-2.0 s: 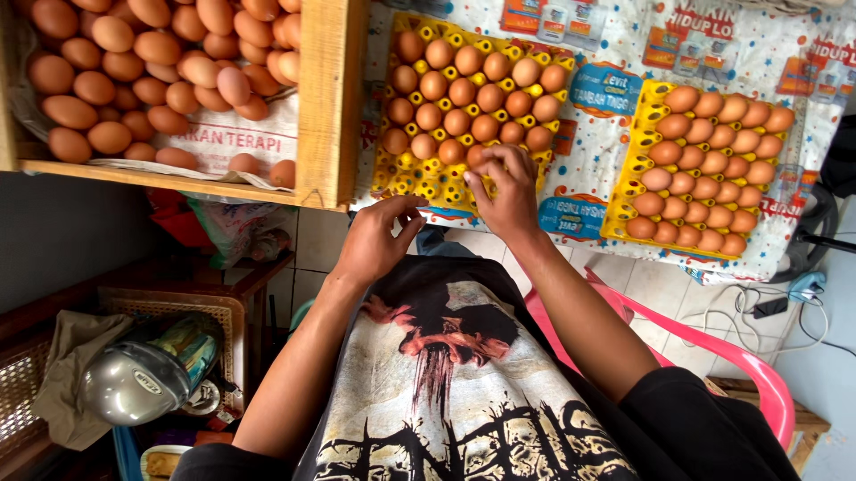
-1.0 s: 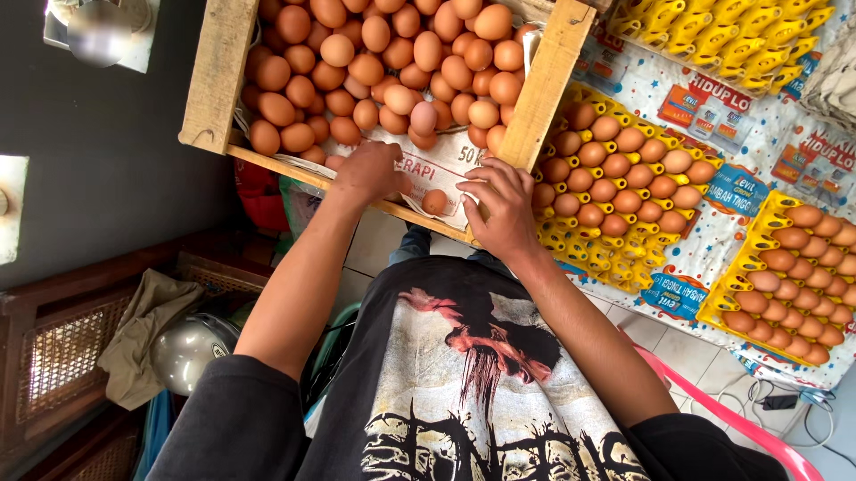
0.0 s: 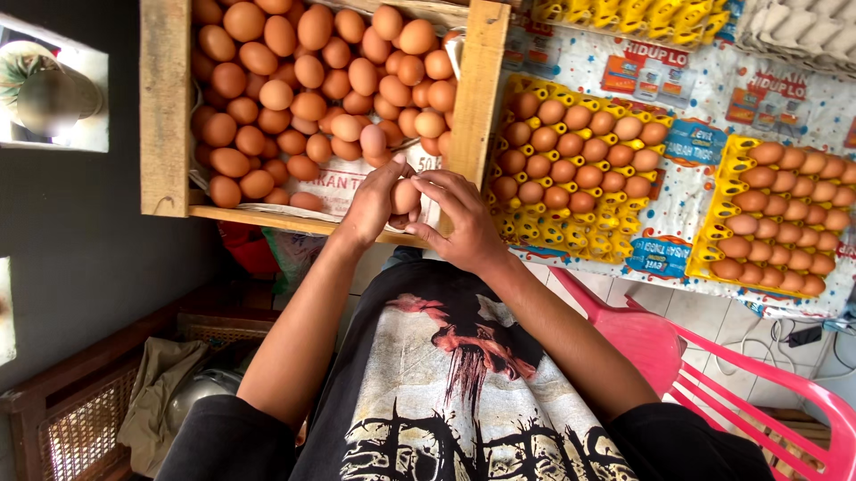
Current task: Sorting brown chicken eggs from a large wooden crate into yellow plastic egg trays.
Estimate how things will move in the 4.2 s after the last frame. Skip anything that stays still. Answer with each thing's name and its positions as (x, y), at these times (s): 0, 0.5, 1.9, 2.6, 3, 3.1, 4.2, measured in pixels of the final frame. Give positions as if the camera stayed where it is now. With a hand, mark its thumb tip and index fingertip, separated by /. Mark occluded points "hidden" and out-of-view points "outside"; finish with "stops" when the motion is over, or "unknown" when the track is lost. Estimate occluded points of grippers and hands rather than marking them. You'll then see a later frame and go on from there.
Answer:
pale brown egg: (404, 196) (519, 229) (590, 207) (602, 213) (609, 222) stops
left hand: (405, 160)/(424, 183) (523, 204)/(519, 221) (521, 244)/(520, 231) (530, 256)/(533, 238) (463, 227)/(461, 208) (441, 220)/(438, 201) (383, 168)/(377, 133)
right hand: (406, 224)/(410, 181) (501, 238)/(524, 209) (585, 219)/(591, 194) (595, 229)/(604, 200) (497, 229)/(499, 200) (477, 233)/(475, 205) (456, 218)/(443, 203)

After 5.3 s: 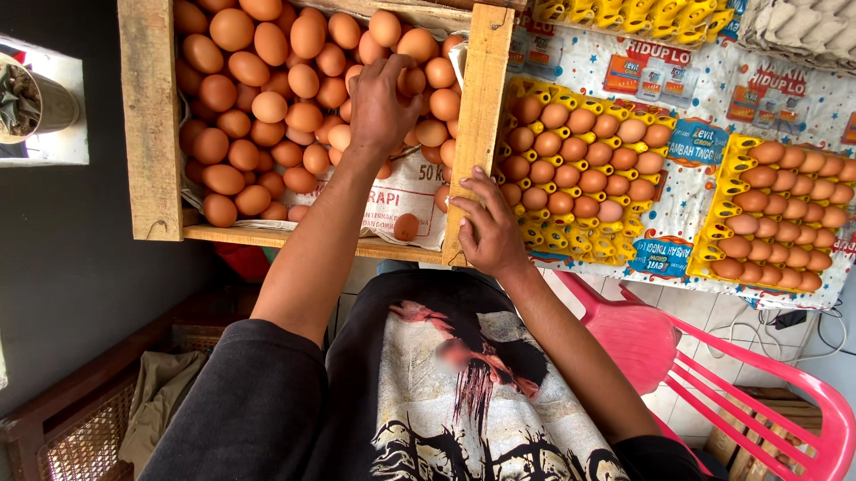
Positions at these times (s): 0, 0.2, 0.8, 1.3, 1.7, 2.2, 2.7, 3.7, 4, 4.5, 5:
brown egg: (412, 80) (411, 83) (405, 85) (510, 180) (565, 245) (612, 252) (618, 232) (616, 227) (619, 235) (589, 248) (589, 248)
left hand: (417, 99)/(412, 67) (414, 100)/(410, 69) (410, 99)/(400, 68) (493, 178)/(501, 148) (552, 237)/(555, 223) (540, 241)/(540, 242) (530, 246)/(528, 242) (525, 255)/(522, 249) (518, 277)/(524, 265) (388, 214)/(386, 195) (426, 188)/(415, 178)
right hand: (467, 217)/(454, 202) (467, 217)/(453, 201) (470, 216)/(456, 201) (503, 212)/(528, 175) (543, 246)/(565, 223) (585, 258)/(607, 236) (599, 238)/(612, 218) (598, 235)/(610, 216) (592, 236)/(601, 222) (483, 255)/(470, 245) (442, 262)/(431, 246)

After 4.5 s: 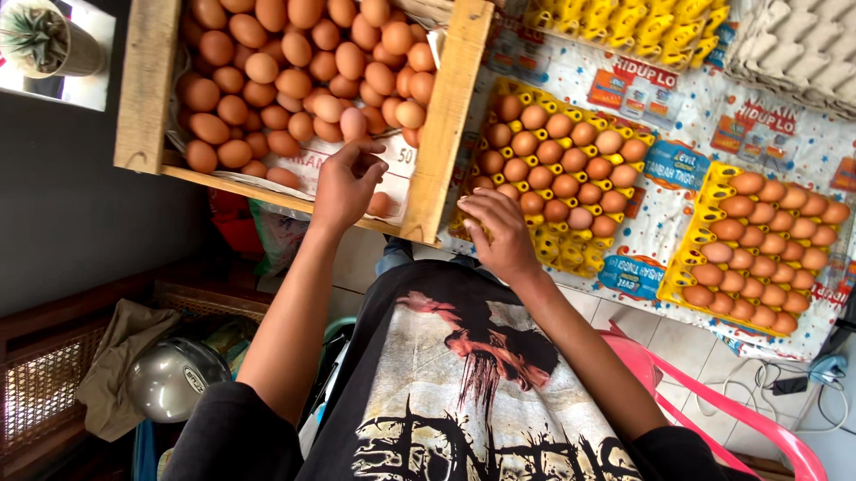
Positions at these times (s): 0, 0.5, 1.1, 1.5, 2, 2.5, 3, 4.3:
brown egg: hidden hidden hidden hidden (393, 173) (396, 197) (432, 238) (424, 225)
left hand: (384, 167)/(385, 148) (427, 158)/(418, 151) (431, 182)/(430, 175) (428, 183)/(431, 179) (392, 189)/(402, 164) (402, 216)/(415, 174) (428, 260)/(435, 220) (426, 272)/(405, 233)
right hand: (471, 216)/(459, 202) (429, 218)/(420, 200) (436, 216)/(425, 198) (438, 215)/(426, 199) (439, 215)/(428, 199) (409, 204)/(425, 170) (437, 246)/(440, 220) (425, 235)/(420, 213)

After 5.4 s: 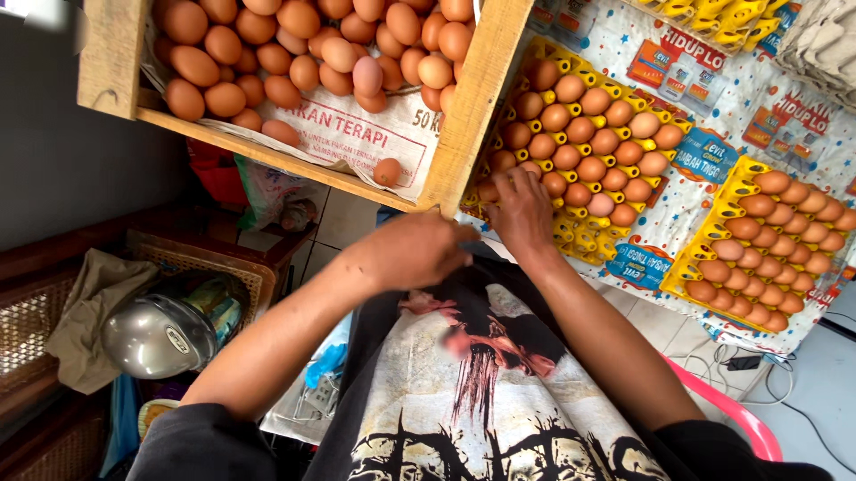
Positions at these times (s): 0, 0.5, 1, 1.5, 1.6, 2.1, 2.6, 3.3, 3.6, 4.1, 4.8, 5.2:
brown egg: (488, 190) (507, 190) (532, 190) stops
brown egg: outside outside outside outside outside (551, 169) (552, 260) (531, 201) (527, 198) (529, 198) hidden hidden
left hand: (469, 258)/(468, 240) (395, 49)/(392, 29) outside outside (472, 3)/outside (528, 199)/(542, 149) (541, 253)/(551, 250) (493, 258)/(498, 205) (487, 262)/(493, 211) (491, 265)/(496, 214) (467, 192)/(475, 184) (421, 99)/(418, 89)
right hand: (491, 209)/(497, 181) (450, 158)/(443, 141) (442, 147)/(439, 134) (453, 146)/(451, 132) (457, 146)/(452, 132) (531, 172)/(529, 136) (526, 254)/(521, 239) (512, 203)/(526, 185) (510, 204)/(522, 187) (511, 205)/(526, 184) (476, 180)/(477, 155) (463, 168)/(470, 148)

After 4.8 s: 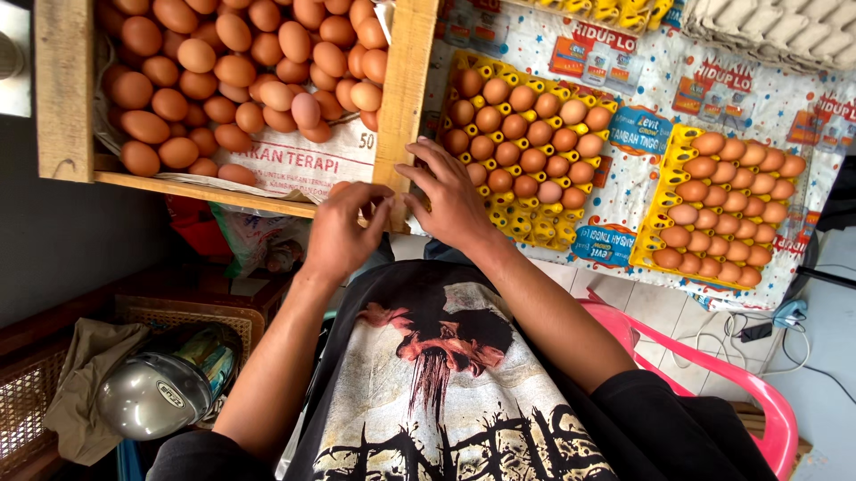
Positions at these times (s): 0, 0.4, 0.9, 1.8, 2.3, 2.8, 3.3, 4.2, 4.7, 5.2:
brown egg: outside outside outside (393, 91) (495, 185) (538, 203) (493, 209) (488, 209) (490, 209) (496, 211)
left hand: (390, 203)/(395, 194) (333, 127)/(328, 118) (330, 12)/outside (371, 82)/(384, 63) (478, 174)/(484, 173) (467, 223)/(465, 216) (457, 234)/(457, 222) (457, 239)/(464, 204) (455, 241)/(463, 203) (448, 258)/(456, 233)
right hand: (402, 190)/(397, 168) (386, 182)/(388, 162) (391, 172)/(398, 161) (414, 165)/(432, 130) (480, 197)/(505, 160) (530, 205)/(546, 186) (487, 221)/(492, 196) (483, 217)/(489, 198) (485, 219)/(492, 198) (460, 197)/(460, 181)

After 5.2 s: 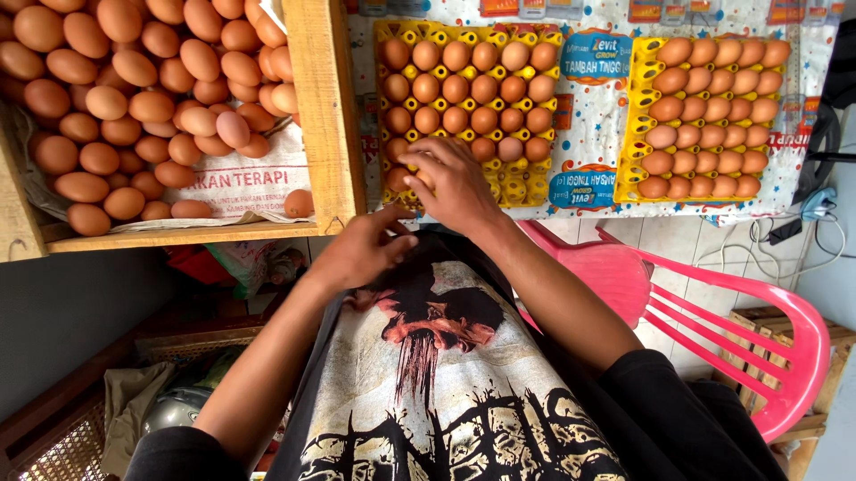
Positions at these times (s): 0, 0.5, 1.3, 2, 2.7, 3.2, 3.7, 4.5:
pale pinkish egg: (233, 128) (233, 128) hidden hidden hidden (262, 152) (418, 204) (471, 212)
left hand: (408, 242)/(413, 213) (278, 160)/(270, 142) (260, 83)/(257, 45) (279, 149)/(262, 96) (269, 154)/(240, 109) (293, 175)/(256, 123) (425, 225)/(421, 188) (454, 228)/(450, 212)
right hand: (406, 175)/(401, 158) (324, 176)/(321, 158) (311, 177)/(302, 155) (308, 175)/(303, 154) (311, 174)/(305, 155) (315, 175)/(309, 152) (408, 215)/(423, 183) (463, 225)/(470, 195)

